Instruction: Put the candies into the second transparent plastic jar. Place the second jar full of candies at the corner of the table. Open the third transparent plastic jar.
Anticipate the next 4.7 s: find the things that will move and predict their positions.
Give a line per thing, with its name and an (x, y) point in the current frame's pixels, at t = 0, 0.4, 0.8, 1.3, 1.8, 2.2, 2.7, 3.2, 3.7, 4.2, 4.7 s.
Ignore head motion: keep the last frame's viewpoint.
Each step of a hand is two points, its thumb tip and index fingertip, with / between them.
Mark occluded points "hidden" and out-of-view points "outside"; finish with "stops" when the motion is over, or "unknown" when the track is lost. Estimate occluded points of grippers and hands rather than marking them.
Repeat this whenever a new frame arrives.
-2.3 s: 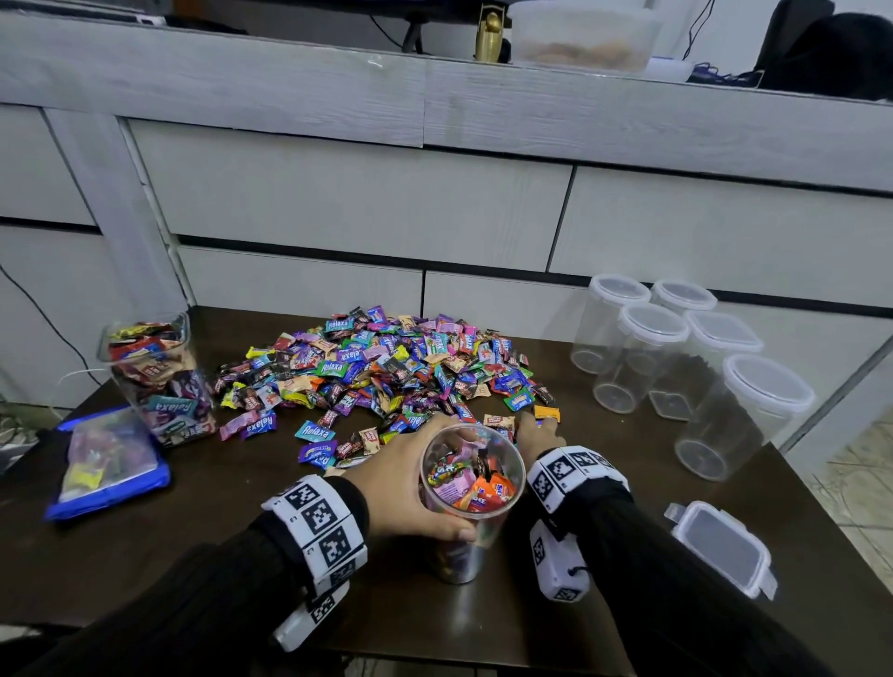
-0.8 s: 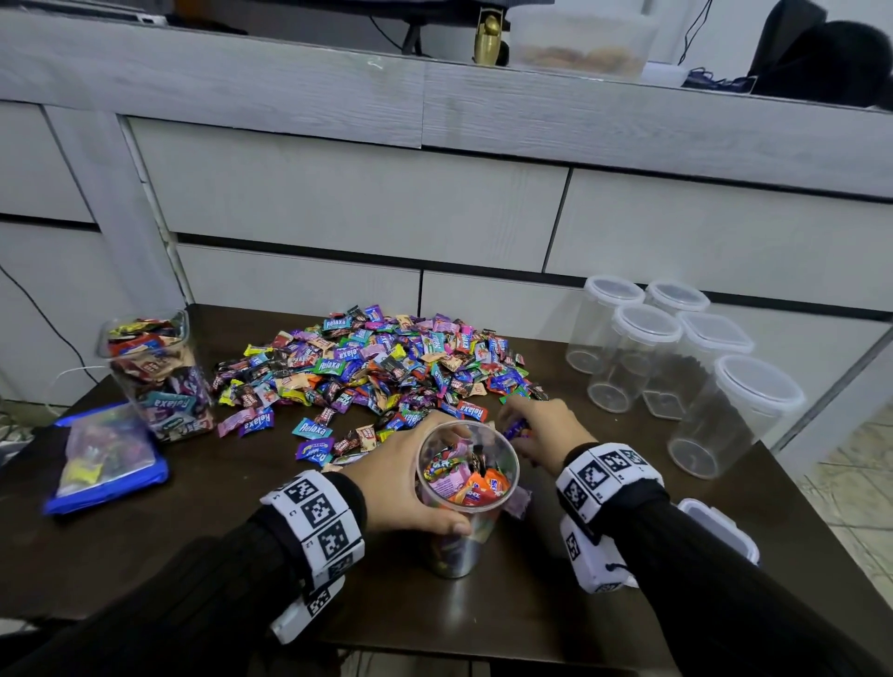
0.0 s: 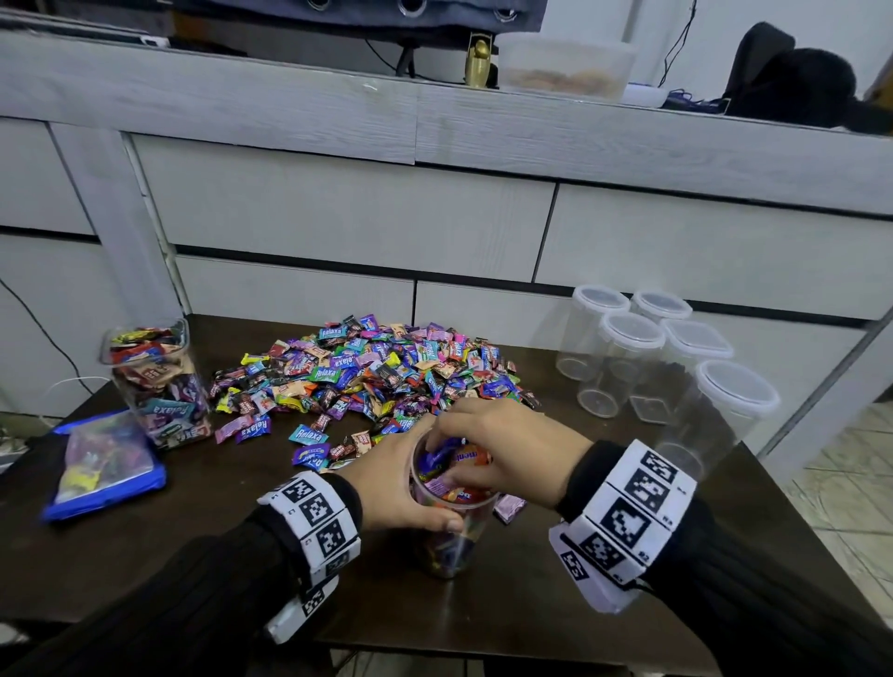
clear round plastic jar: (452, 505) (453, 505) (453, 506) (454, 500) (254, 483) (153, 457) (128, 446) (120, 448) stops
clear round plastic jar: (709, 423) (709, 423) (709, 423) (709, 423) (709, 423) (709, 423) (709, 423) (709, 423) (704, 428) (530, 442) (459, 510)
round clip-on plastic lid: (737, 385) (737, 385) (737, 385) (737, 385) (737, 385) (737, 385) (737, 385) (727, 384) (719, 383) (546, 383) (464, 468)
small bunch of wrapped candies: (453, 455) (453, 470) (451, 475) (458, 468) (247, 442) (136, 414) (112, 409) (102, 409) stops
left hand: (468, 517)/(465, 433) (468, 521)/(466, 430) (466, 522)/(463, 434) (470, 520)/(476, 408) (267, 484)/(273, 397) (165, 446)/(151, 386) (152, 431)/(107, 371) (435, 539)/(441, 498) (436, 575)/(447, 522) (436, 575)/(448, 507) (443, 564)/(450, 446)
right hand: (442, 477)/(426, 446) (464, 448)/(446, 421) (453, 469)/(440, 460) (524, 459)/(523, 451) (524, 489)/(527, 465) (523, 488)/(525, 464) (525, 488)/(528, 466) (659, 364)/(707, 329) (681, 405)/(747, 379) (521, 431)/(544, 355) (452, 525)/(456, 423)

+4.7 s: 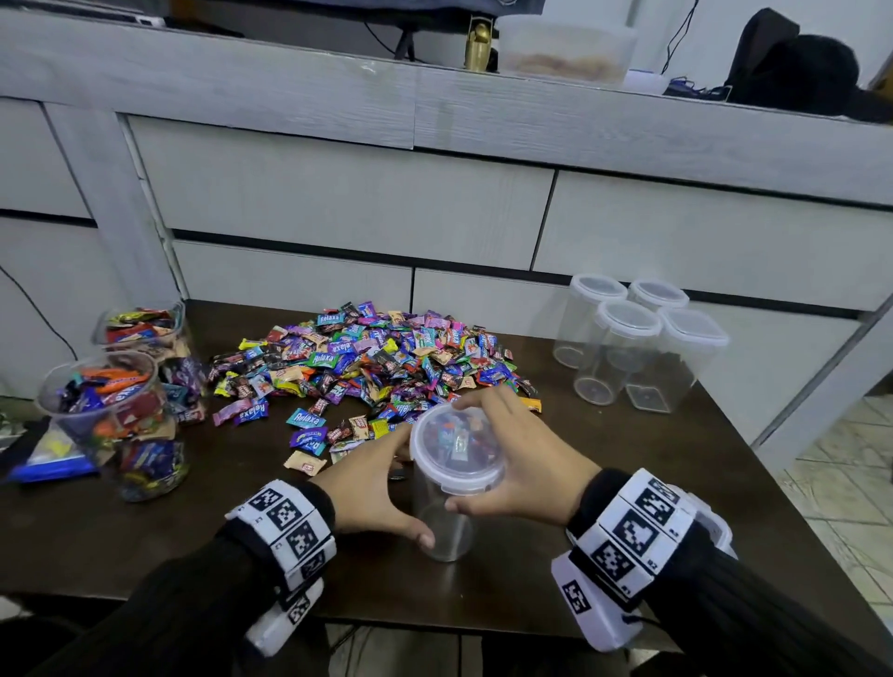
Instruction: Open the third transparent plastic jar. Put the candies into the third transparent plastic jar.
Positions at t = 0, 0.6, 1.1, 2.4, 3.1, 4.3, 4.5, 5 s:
clear round plastic jar: (452, 487) (452, 486) (455, 485) (458, 467) (467, 488) stops
round clip-on plastic lid: (458, 447) (460, 445) (462, 444) (467, 427) (476, 447) (607, 504) (601, 518) hidden
left hand: (437, 542)/(445, 428) (455, 518)/(470, 436) (459, 517)/(477, 433) (480, 499)/(463, 398) (469, 507)/(479, 418) (480, 518)/(484, 430) (468, 537)/(482, 429) (351, 498)/(323, 396)
right hand: (446, 504)/(451, 405) (469, 388)/(484, 420) (459, 385)/(487, 395) (482, 382)/(483, 430) (446, 382)/(474, 404) (573, 520)/(585, 461) (560, 535)/(579, 476) (497, 487)/(523, 424)

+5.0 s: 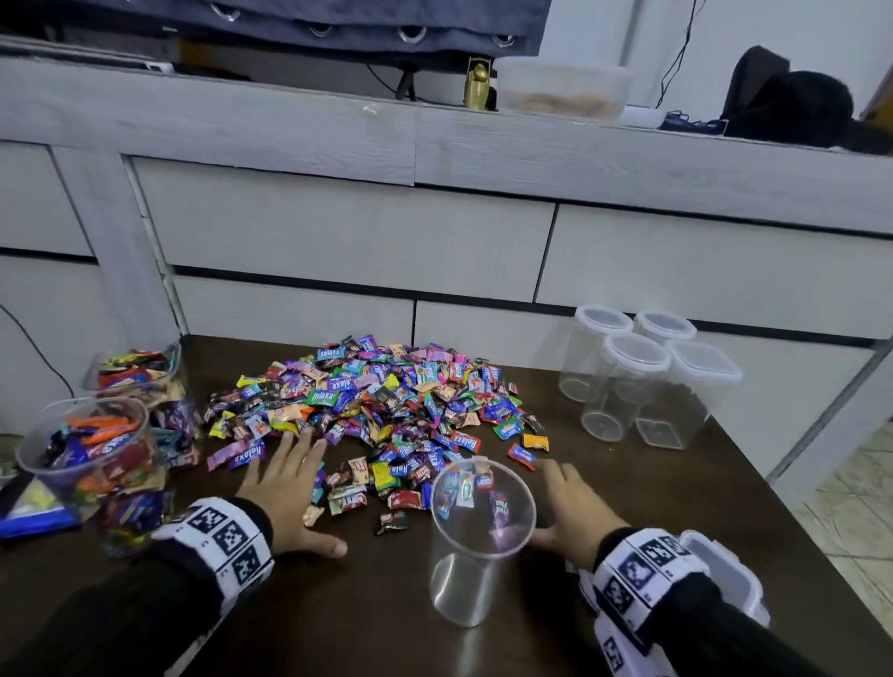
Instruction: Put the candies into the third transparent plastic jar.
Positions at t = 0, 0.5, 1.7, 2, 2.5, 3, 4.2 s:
handful of wrapped candies: hidden hidden hidden hidden hidden (378, 440) (512, 412)
handful of wrapped candies: hidden hidden hidden hidden hidden (443, 438) (547, 428)
left hand: (349, 549)/(322, 437) (395, 493)/(351, 435) (381, 453)/(326, 409) (394, 478)/(359, 417) (390, 464)/(366, 419) (394, 441)/(364, 421) (537, 414)/(509, 438)
right hand: (505, 536)/(530, 465) (466, 471)/(481, 436) (418, 468)/(435, 396) (411, 468)/(409, 418) (426, 468)/(410, 423) (442, 479)/(424, 439) (538, 435)/(514, 414)

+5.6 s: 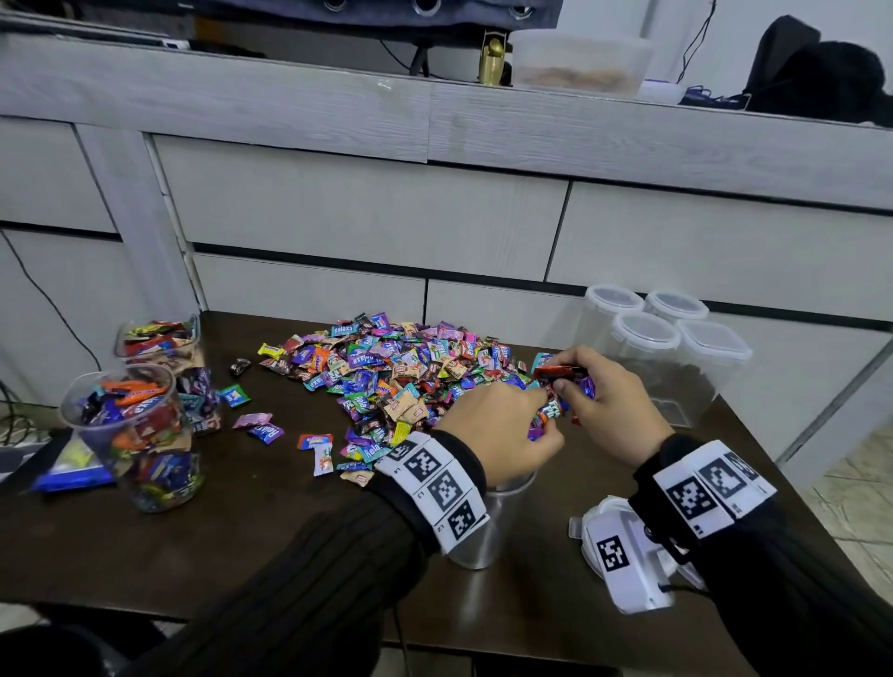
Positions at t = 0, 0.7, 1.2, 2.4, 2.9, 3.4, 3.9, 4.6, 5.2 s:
clear round plastic jar: (486, 519) (486, 519) (486, 519) (474, 499) stops
handful of wrapped candies: (537, 423) (513, 452) (470, 528) (468, 535) stops
handful of wrapped candies: (564, 381) (570, 379) (570, 375) (482, 454) (470, 515) stops
handful of wrapped candies: hidden hidden hidden hidden hidden hidden hidden (401, 402) (430, 335)
handful of wrapped candies: hidden hidden hidden hidden hidden hidden hidden (472, 402) (514, 347)
left hand: (555, 417)/(534, 417) (531, 458)/(520, 444) (528, 462)/(502, 455) (481, 511)/(488, 434) (430, 503)/(437, 384) (402, 470)/(351, 400) (418, 458)/(415, 391) (429, 411)/(396, 390) (449, 324)/(439, 330)
right hand: (559, 381)/(546, 369) (564, 374)/(554, 362) (563, 370)/(552, 359) (505, 450)/(479, 451) (529, 416)/(540, 385) (486, 441)/(505, 407) (432, 455)/(431, 385) (468, 405)/(461, 400) (497, 359)/(496, 352)

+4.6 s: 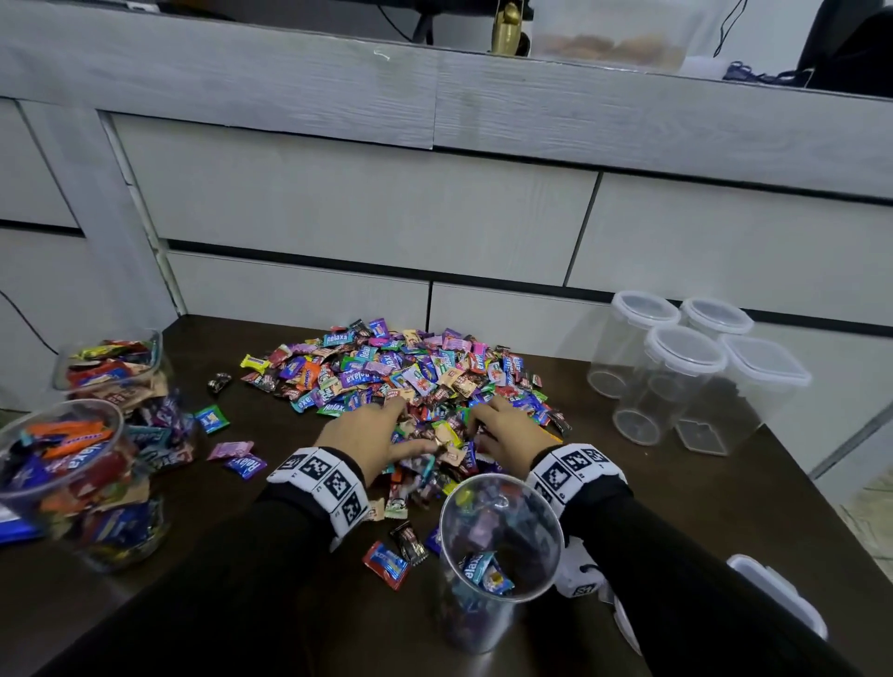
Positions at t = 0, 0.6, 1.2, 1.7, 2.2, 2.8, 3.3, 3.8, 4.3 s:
handful of wrapped candies: (402, 430) (437, 368) (532, 501) (531, 513) (535, 525) (484, 615) hidden hidden hidden
handful of wrapped candies: (483, 430) (537, 378) (574, 408) (571, 408) (571, 398) (574, 382) (509, 461) (501, 497) (493, 533)
left hand: (434, 442)/(396, 414) (462, 354)/(449, 359) (564, 495)/(544, 489) (549, 504)/(539, 500) (563, 535)/(554, 493) (526, 614)/(524, 460) (521, 615)/(519, 468) (510, 607)/(519, 492) (506, 623)/(525, 448)
right hand: (478, 434)/(471, 427) (519, 394)/(518, 388) (550, 423)/(551, 420) (547, 424)/(545, 419) (546, 412)/(543, 409) (547, 394)/(544, 392) (486, 481)/(478, 472) (483, 522)/(462, 503) (476, 500)/(471, 478)

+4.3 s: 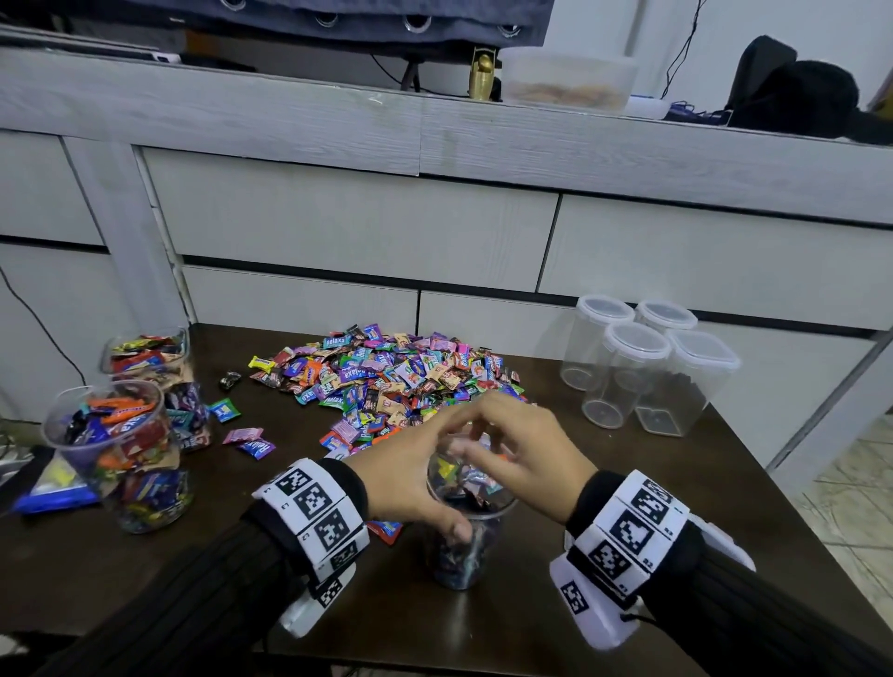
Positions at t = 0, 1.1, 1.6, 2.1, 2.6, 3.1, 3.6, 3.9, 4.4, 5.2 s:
handful of wrapped candies: (472, 486) (466, 505) (466, 505) (466, 505) (466, 505) hidden hidden hidden hidden hidden
handful of wrapped candies: hidden hidden (399, 431) (395, 404) (440, 352) (494, 424) (500, 466) (498, 476) (466, 507) hidden
handful of wrapped candies: hidden hidden (450, 425) (489, 414) (511, 391) (518, 403) (519, 402) (520, 401) (519, 379) (460, 439)
left hand: (477, 533)/(494, 408) (412, 481)/(402, 411) (405, 445)/(400, 418) (409, 406)/(388, 398) (464, 353)/(442, 351) (522, 432)/(498, 413) (513, 469)/(497, 441) (507, 485)/(498, 460) (490, 486)/(491, 394) (478, 522)/(481, 444)
right hand: (453, 442)/(450, 428) (438, 464)/(425, 404) (458, 437)/(439, 415) (482, 422)/(480, 407) (502, 402)/(504, 392) (509, 416)/(505, 401) (508, 412)/(509, 396) (511, 412)/(508, 396) (510, 391)/(505, 371) (455, 447)/(441, 423)

